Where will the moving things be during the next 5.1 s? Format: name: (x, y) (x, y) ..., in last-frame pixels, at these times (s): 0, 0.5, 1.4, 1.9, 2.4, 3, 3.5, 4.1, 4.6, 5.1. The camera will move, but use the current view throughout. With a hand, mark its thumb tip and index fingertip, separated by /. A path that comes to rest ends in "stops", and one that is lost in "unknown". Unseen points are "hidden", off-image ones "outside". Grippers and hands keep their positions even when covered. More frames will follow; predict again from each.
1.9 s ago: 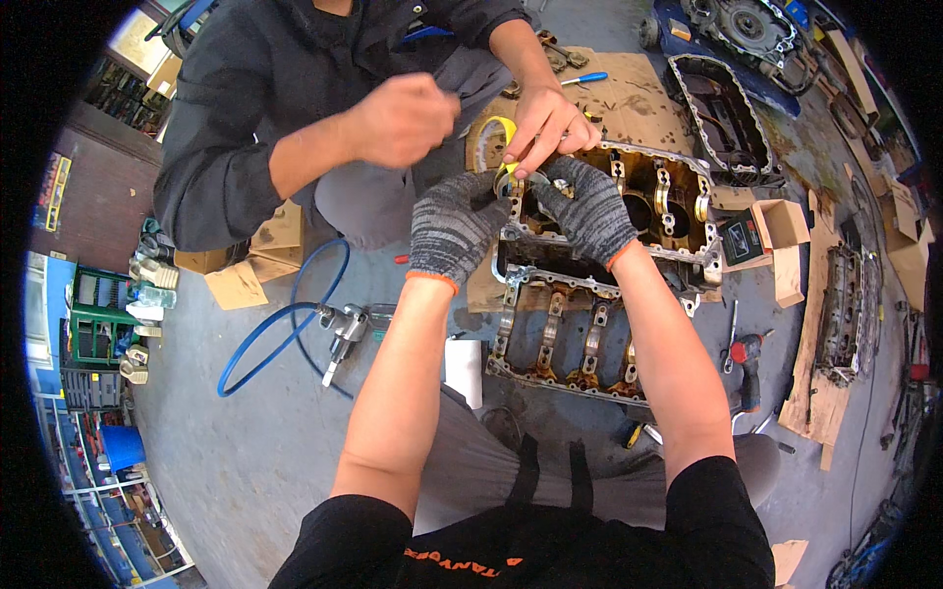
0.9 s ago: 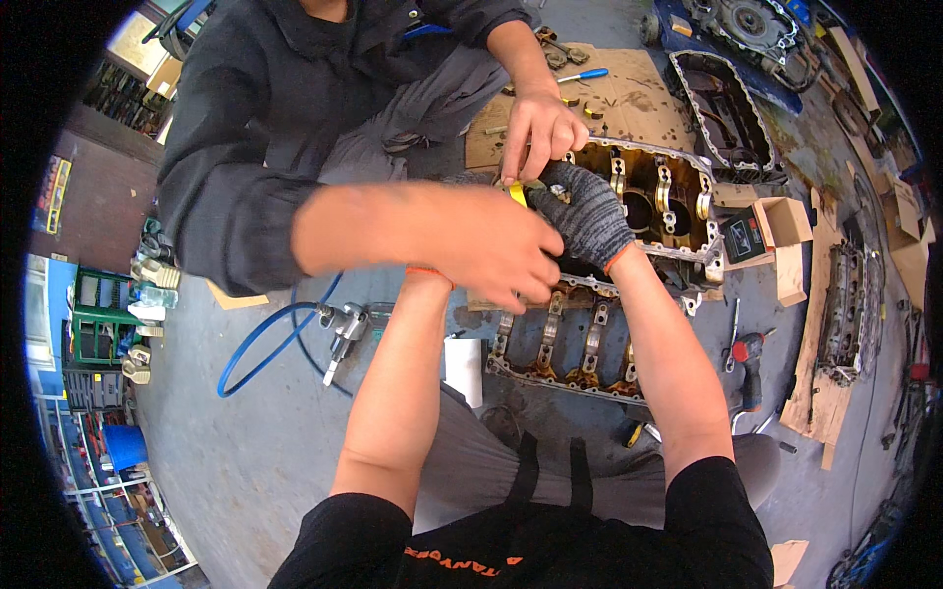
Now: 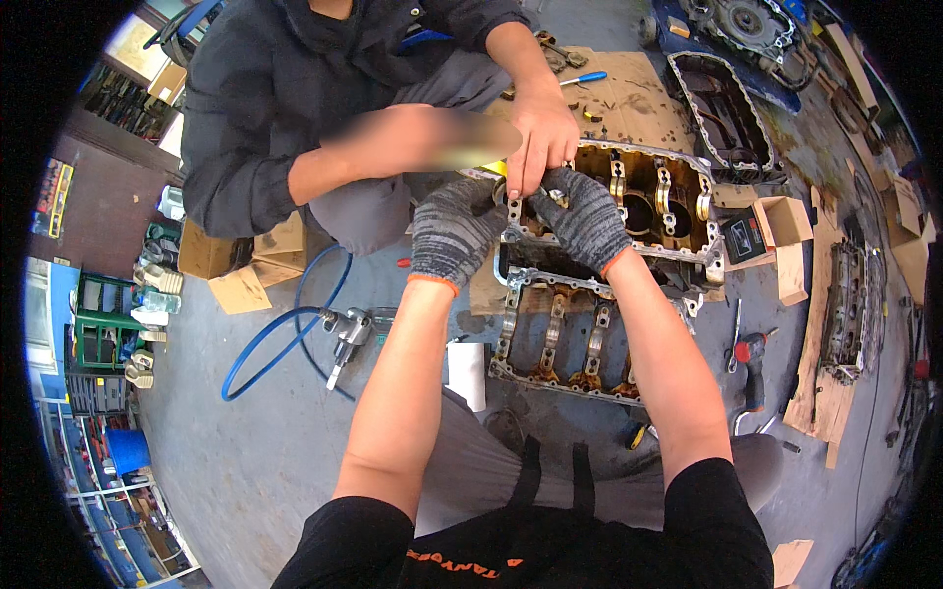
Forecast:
bearing shell pair with yellow tape: (501, 172) (474, 174) (555, 192) (564, 148) (586, 103) (638, 1) stops
stained white rag: (557, 196) (553, 188) (542, 179) (620, 260) (770, 323) (761, 348) (765, 324) (728, 325) (758, 301) (762, 298)
plain metal bearing shell: (600, 324) (600, 324) (600, 324) (600, 324) (600, 324) (600, 324) (600, 324) (705, 340) (790, 364) (801, 351)
left hand: (502, 206)/(495, 190) (499, 196)/(490, 180) (492, 187)/(481, 178) (489, 177)/(479, 163) (611, 273)/(602, 259) (619, 356)/(608, 349) (608, 352)/(593, 346) (661, 368)/(663, 366) (727, 398)/(737, 298) (750, 383)/(759, 269)
right hand: (533, 196)/(537, 188) (531, 189)/(537, 176) (519, 181)/(526, 167) (601, 267)/(600, 252) (781, 315)/(773, 289) (758, 351)/(753, 325) (760, 335)/(765, 300) (724, 336)/(721, 302) (741, 304)/(735, 283) (767, 296)/(753, 261)

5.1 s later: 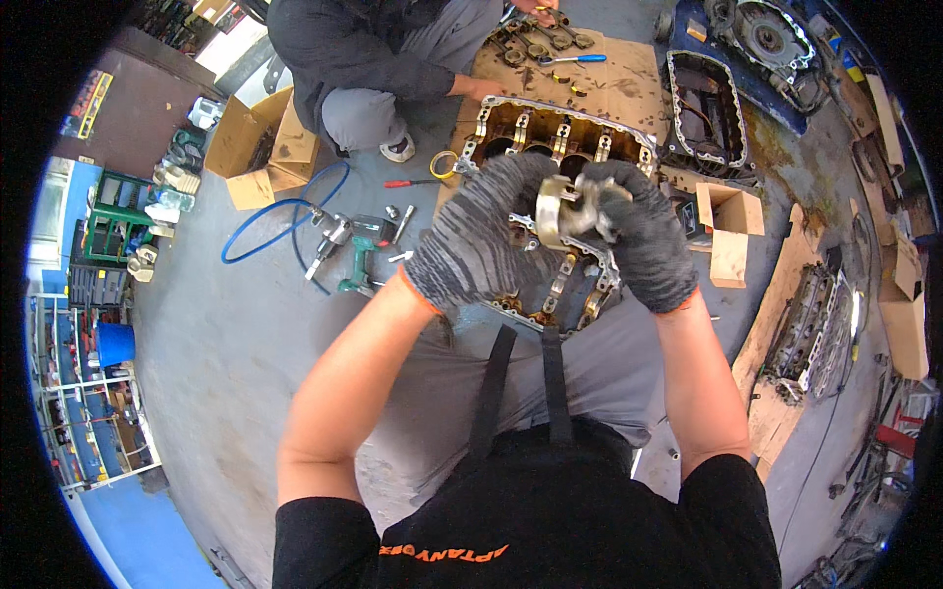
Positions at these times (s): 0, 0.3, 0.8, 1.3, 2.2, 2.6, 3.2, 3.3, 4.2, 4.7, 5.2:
stained white rag: (592, 209) (606, 203) (581, 200) (515, 224) (490, 190) (490, 232) (552, 224) (534, 221) (560, 216) (506, 169) (505, 148)
plain metal bearing shell: (550, 211) (556, 186) (525, 201) (501, 207) (488, 189) (482, 180) (501, 214) (504, 214) (553, 205) (521, 197) (492, 192)
left hand: (555, 262)/(553, 169) (554, 237)/(553, 147) (521, 249)/(508, 159) (507, 257)/(499, 165) (489, 237)/(507, 180) (485, 249)/(465, 147) (492, 256)/(476, 158) (496, 258)/(476, 158) (505, 229)/(520, 220) (502, 231)/(511, 221) (497, 219)/(503, 202)
right hand: (593, 206)/(587, 180) (617, 214)/(614, 175) (581, 183)/(587, 148) (534, 254)/(509, 209) (532, 223)/(475, 188) (504, 253)/(471, 208) (565, 246)/(558, 202) (541, 255)/(534, 209) (587, 165)/(565, 159) (510, 190)/(516, 167) (512, 185)/(510, 162)

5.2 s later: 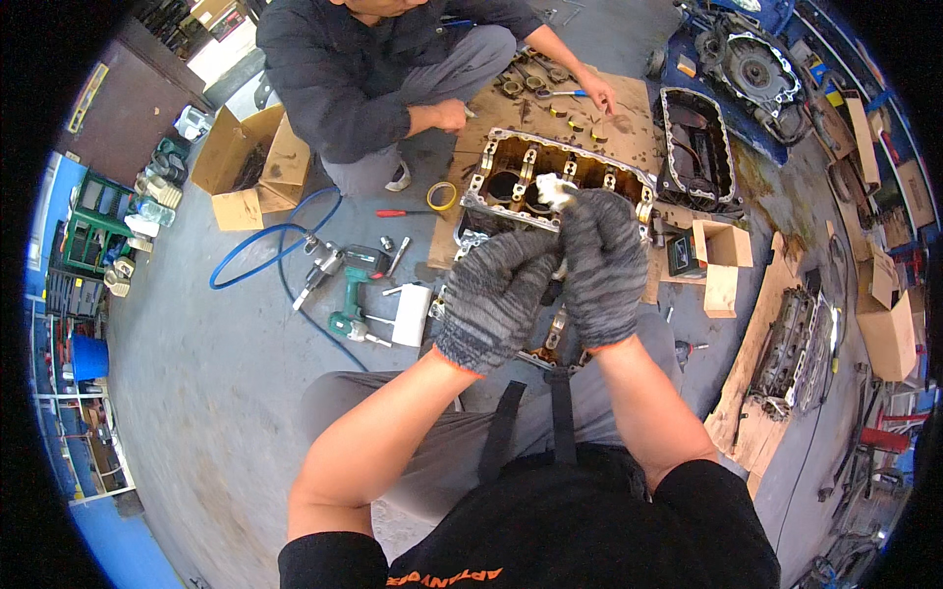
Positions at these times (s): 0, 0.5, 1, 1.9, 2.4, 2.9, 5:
stained white rag: (556, 193) (520, 270) (622, 224) (617, 223) (628, 233) (637, 224) (595, 330)
plain metal bearing shell: (524, 233) (497, 226) (488, 283) (504, 293) (525, 305) (539, 319) hidden
grooved metal bearing shell: (604, 192) (604, 192) (604, 192) (604, 192) (608, 198) hidden (566, 296)
left hand: (546, 265)/(550, 247) (492, 239)/(494, 237) (439, 262)/(450, 262) (504, 273)/(505, 268) (521, 296)/(527, 274) (541, 286)/(542, 284) (553, 335)/(577, 264)
right hand: (560, 232)/(559, 207) (532, 300)/(536, 278) (608, 188)/(627, 186) (601, 186)/(623, 186) (603, 211)/(608, 198) (630, 190)/(624, 194) (611, 314)/(603, 293)

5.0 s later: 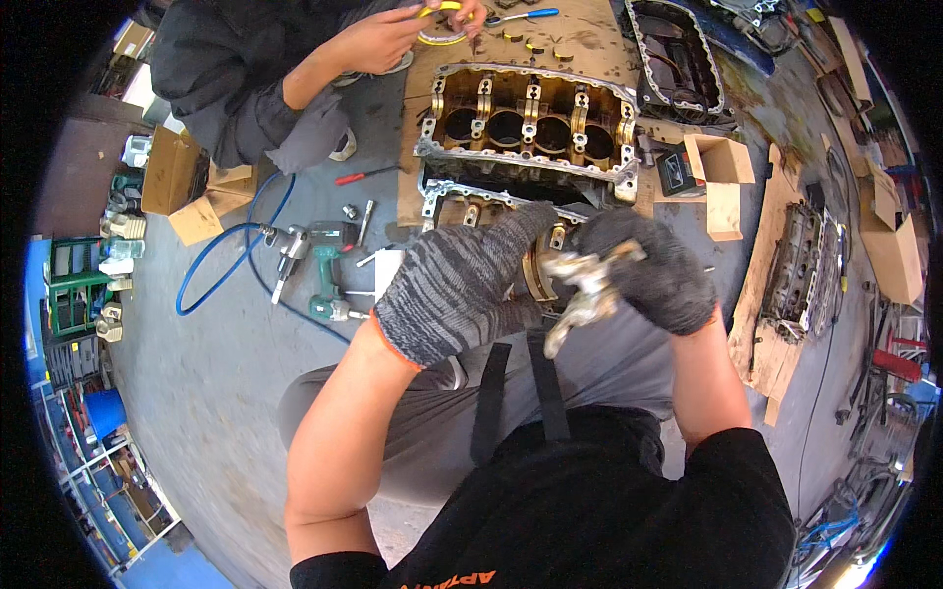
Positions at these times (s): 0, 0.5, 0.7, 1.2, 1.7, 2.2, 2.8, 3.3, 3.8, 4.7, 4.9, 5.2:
stained white rag: (586, 287) (558, 294) (554, 246) (579, 292) (563, 305) (618, 247) (505, 245) (499, 276) (520, 281) (568, 261) (539, 259) (531, 261)
plain metal bearing shell: hidden hidden hidden hidden hidden (477, 268) (486, 310) (474, 353) (477, 321) (462, 280) (472, 283) (475, 266)
grooved metal bearing shell: (533, 274) (527, 276) (525, 277) (536, 267) (516, 231) (492, 191) hidden hidden hidden (479, 228) (475, 218) (477, 213)
left hand: (536, 302)/(551, 210) (545, 326)/(550, 228) (549, 320)/(526, 225) (544, 323)/(524, 222) (541, 301)/(525, 210) (451, 188)/(487, 182) (471, 234)/(506, 221) (473, 243)/(510, 239) (486, 290)/(482, 244) (438, 205)/(461, 212) (460, 210)/(476, 214) (456, 220)/(467, 206)
right hand: (605, 267)/(591, 239) (525, 299)/(523, 260) (532, 255)/(548, 220) (574, 288)/(561, 241) (561, 309)/(523, 261) (644, 214)/(598, 186) (506, 276)/(487, 217) (516, 296)/(494, 250) (534, 301)/(510, 264) (536, 223)/(532, 201) (498, 246)/(484, 219) (494, 234)/(484, 219)

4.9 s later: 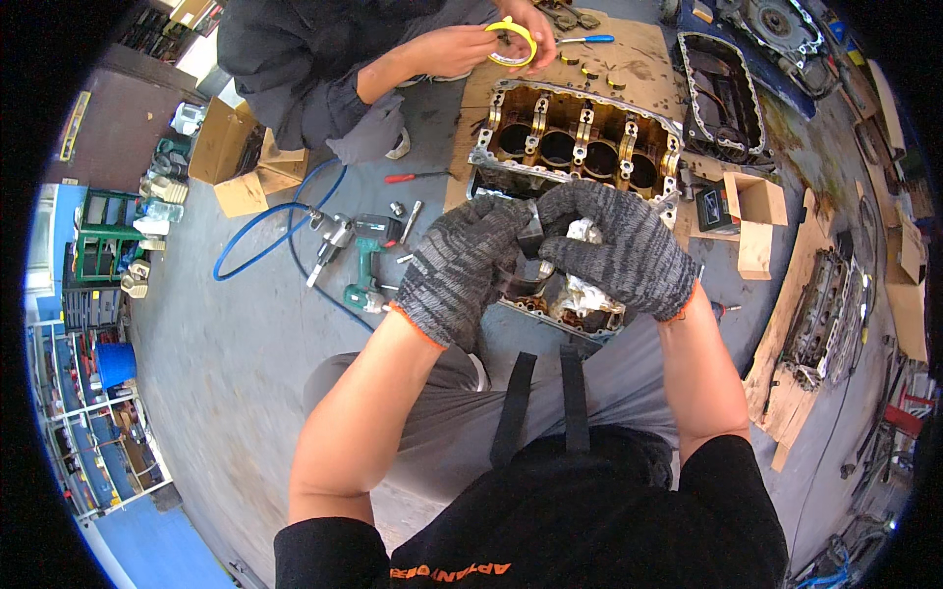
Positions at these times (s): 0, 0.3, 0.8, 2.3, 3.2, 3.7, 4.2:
stained white rag: (584, 268) (575, 270) (570, 293) (615, 288) (583, 240) (558, 230) hidden
plain metal bearing shell: (519, 284) (522, 270) (524, 260) (577, 250) (547, 205) (520, 187) (541, 160)
grooved metal bearing shell: (529, 224) (530, 221) hidden (569, 242) (542, 199) (516, 182) (536, 162)
left hand: (516, 215)/(530, 221) (510, 225)/(520, 214) (510, 201)/(509, 190) (588, 294)/(573, 226) (535, 220)/(537, 223) (524, 199)/(528, 205) (531, 186)/(540, 176)
right hand: (549, 251)/(538, 226) (545, 241)/(536, 227) (553, 277)/(536, 250) (587, 284)/(598, 255) (551, 237)/(571, 214) (529, 230)/(544, 202) (554, 212)/(546, 192)

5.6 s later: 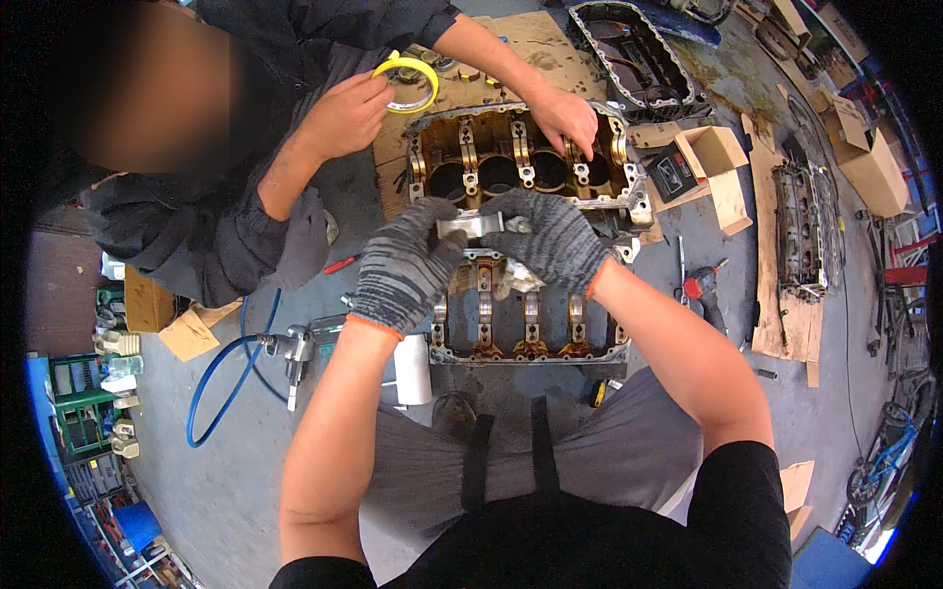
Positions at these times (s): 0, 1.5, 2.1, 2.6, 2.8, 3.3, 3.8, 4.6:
stained white rag: (519, 268) (612, 212) (615, 197) (631, 200) (626, 197) (613, 188) (569, 292) (581, 281)
plain metal bearing shell: (471, 227) (487, 175) (474, 142) (467, 134) (466, 133) (460, 118) (529, 117) (607, 179)
grooved metal bearing shell: (469, 228) (485, 178) (473, 145) (466, 138) (465, 137) (460, 121) (535, 122) (611, 186)
half-ring thrust washer: hidden hidden hidden hidden hidden hidden (509, 218) (573, 181)
left hand: (453, 237)/(449, 216) (471, 188)/(453, 175) (458, 162)/(444, 146) (452, 154)/(438, 141) (452, 153)/(439, 140) (449, 138)/(438, 136) (484, 146)/(502, 134) (554, 195)/(561, 167)
right hand: (484, 243)/(485, 213) (594, 183)/(606, 174) (583, 155)/(586, 149) (591, 160)/(595, 156) (590, 160)/(592, 156) (578, 149)/(583, 145) (549, 251)/(547, 230) (579, 256)/(587, 231)

